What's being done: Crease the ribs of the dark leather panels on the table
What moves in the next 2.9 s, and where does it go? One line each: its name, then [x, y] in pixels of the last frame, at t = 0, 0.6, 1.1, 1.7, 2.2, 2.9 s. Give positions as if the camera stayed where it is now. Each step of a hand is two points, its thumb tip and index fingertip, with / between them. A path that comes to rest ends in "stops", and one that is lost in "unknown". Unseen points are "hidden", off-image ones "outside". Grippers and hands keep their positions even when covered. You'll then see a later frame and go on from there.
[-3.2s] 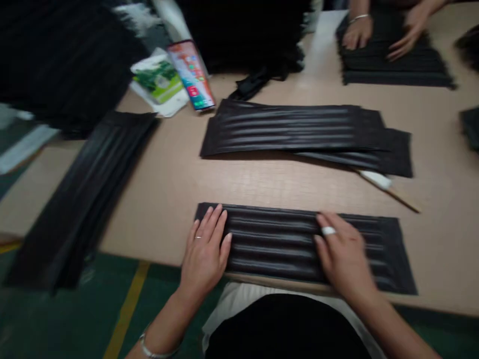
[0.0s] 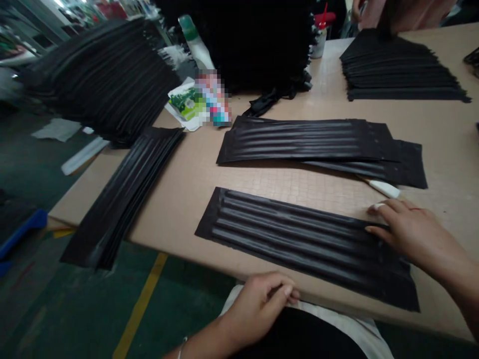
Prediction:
dark ribbed leather panel: hidden [309, 251] [309, 249] [307, 249] [299, 251] [287, 247]
left hand: [293, 285]/[298, 294] [271, 233]/[273, 216] [280, 230]/[283, 218] [266, 230]/[271, 218] [232, 231]/[237, 218] [233, 229]/[237, 217]

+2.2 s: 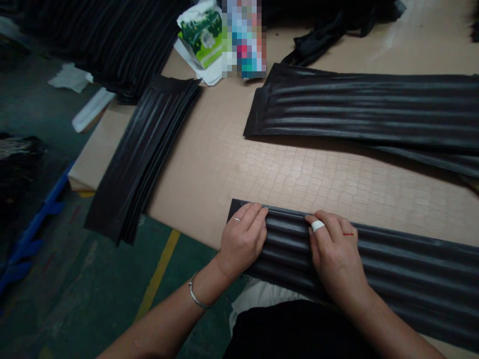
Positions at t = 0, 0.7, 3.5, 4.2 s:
dark ribbed leather panel: [359, 274] [334, 258] [335, 232] [353, 267]
wooden creasing tool with white tape: [473, 186] [473, 186] outside [336, 202]
left hand: [263, 224]/[269, 210] [262, 221]/[270, 209] [264, 205]/[269, 185] [262, 206]/[269, 192]
right hand: [312, 230]/[305, 218] [361, 236]/[351, 226] [471, 231]/[446, 217] [328, 199]/[326, 198]

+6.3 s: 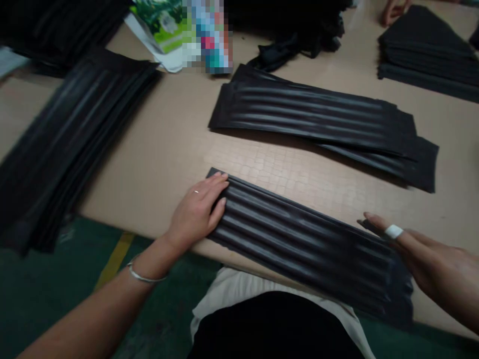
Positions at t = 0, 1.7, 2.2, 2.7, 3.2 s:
dark ribbed leather panel: [303, 244] [305, 248] [298, 247] [309, 245] [322, 239]
wooden creasing tool with white tape: [408, 247] [356, 240] [271, 193] [309, 216] [353, 242]
left hand: [222, 203]/[229, 185] [223, 200]/[228, 177] [220, 198]/[226, 175] [220, 197]/[225, 173] [227, 192]/[235, 173]
right hand: [400, 249]/[368, 219] [337, 237]/[314, 215] [241, 192]/[241, 196] unknown

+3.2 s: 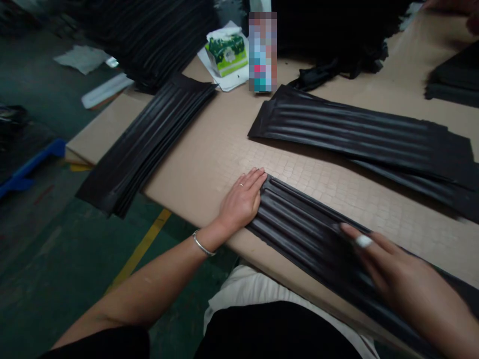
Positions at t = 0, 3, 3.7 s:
dark ribbed leather panel: [348, 254] [350, 253] [347, 244]
wooden creasing tool with white tape: [385, 264] [410, 293] [407, 294]
right hand: [363, 254]/[345, 226] [390, 283]/[362, 249] [364, 272]/[325, 242]

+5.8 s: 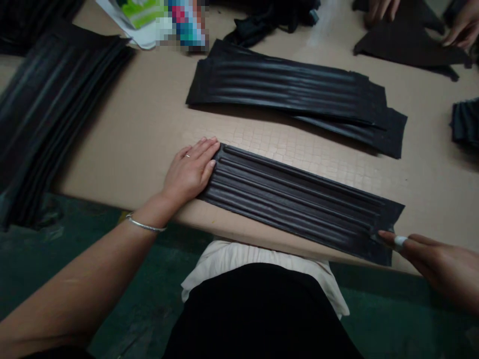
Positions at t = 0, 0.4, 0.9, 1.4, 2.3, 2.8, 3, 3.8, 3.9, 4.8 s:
dark ribbed leather panel: [296, 199] [302, 211] [296, 194] [308, 199] [294, 197] [263, 200] [261, 198] [252, 189] [255, 188] [291, 196]
wooden creasing tool with white tape: [427, 257] [260, 211] [350, 244] [344, 241] [406, 249] [436, 253] [401, 233] [359, 207] [367, 203] [388, 207]
left hand: [216, 163]/[221, 143] [213, 166]/[223, 149] [216, 167]/[224, 150] [216, 167]/[223, 150] [217, 166]/[222, 150] [193, 178]/[199, 157] unknown
right hand: [394, 248]/[375, 230] [238, 208]/[223, 191] [338, 240]/[301, 217] [311, 230]/[292, 212] unknown

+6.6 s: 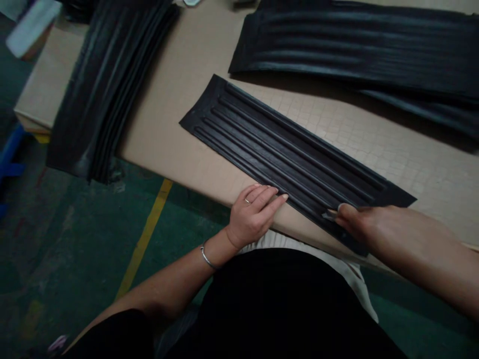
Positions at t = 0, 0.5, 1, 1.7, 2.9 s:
dark ribbed leather panel: [288, 160] [291, 159] [278, 156] [269, 157] [301, 161]
wooden creasing tool with white tape: [382, 234] [365, 232] [386, 234] [413, 237] [430, 239]
left hand: [270, 209]/[286, 198] [282, 220]/[297, 214] [290, 221]/[307, 213] [369, 205]/[389, 184] [385, 243]/[397, 221]
right hand: [344, 225]/[346, 224] [317, 210]/[327, 214] unknown

